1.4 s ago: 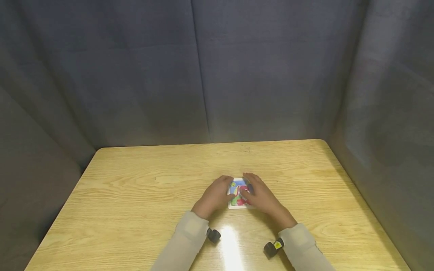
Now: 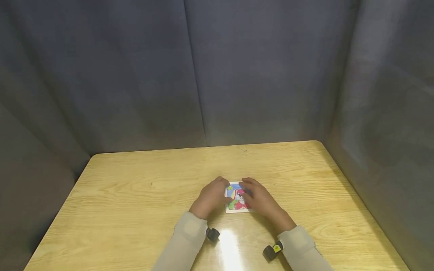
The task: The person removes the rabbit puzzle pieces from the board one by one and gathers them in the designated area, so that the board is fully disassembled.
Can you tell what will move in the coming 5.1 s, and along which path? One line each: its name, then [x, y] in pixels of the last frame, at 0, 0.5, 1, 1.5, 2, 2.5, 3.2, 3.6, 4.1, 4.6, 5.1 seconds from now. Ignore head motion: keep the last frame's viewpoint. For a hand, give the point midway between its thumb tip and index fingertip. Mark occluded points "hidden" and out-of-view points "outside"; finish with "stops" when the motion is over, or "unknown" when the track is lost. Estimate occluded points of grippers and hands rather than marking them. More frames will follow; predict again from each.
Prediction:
blue and green puzzle piece: [231, 188] [231, 188] [231, 188] [231, 188] [231, 188] [230, 187] [230, 187] [231, 187] [223, 187] [195, 189] [177, 191]
left hand: [231, 189] [231, 189] [231, 189] [230, 187] [230, 186] [230, 184] [230, 184] [230, 183] [222, 183] [197, 186] [181, 187]

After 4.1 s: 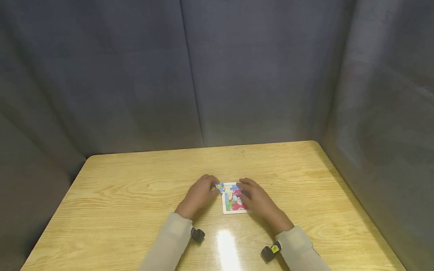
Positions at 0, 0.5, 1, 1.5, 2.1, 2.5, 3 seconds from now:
blue and green puzzle piece: [220, 187] [192, 190] [174, 192] [168, 192] stops
left hand: [219, 184] [194, 187] [177, 188] [171, 188] [168, 188] [168, 188] [171, 183]

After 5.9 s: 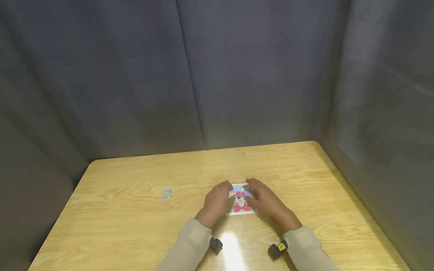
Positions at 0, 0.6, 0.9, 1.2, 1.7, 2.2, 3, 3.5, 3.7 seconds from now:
blue and red puzzle piece: [239, 189] [238, 189] [238, 189] [238, 189] [238, 189] [238, 189] [238, 189] [225, 189] [217, 190]

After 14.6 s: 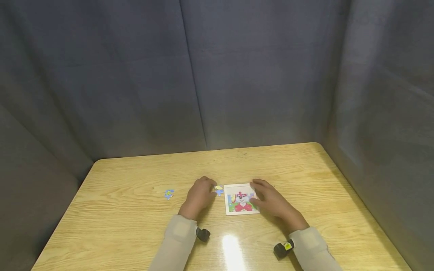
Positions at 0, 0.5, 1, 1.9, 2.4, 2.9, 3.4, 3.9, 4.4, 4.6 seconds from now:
left hand: [217, 186] [217, 186] [217, 186] [219, 185] [237, 192] [241, 197] stops

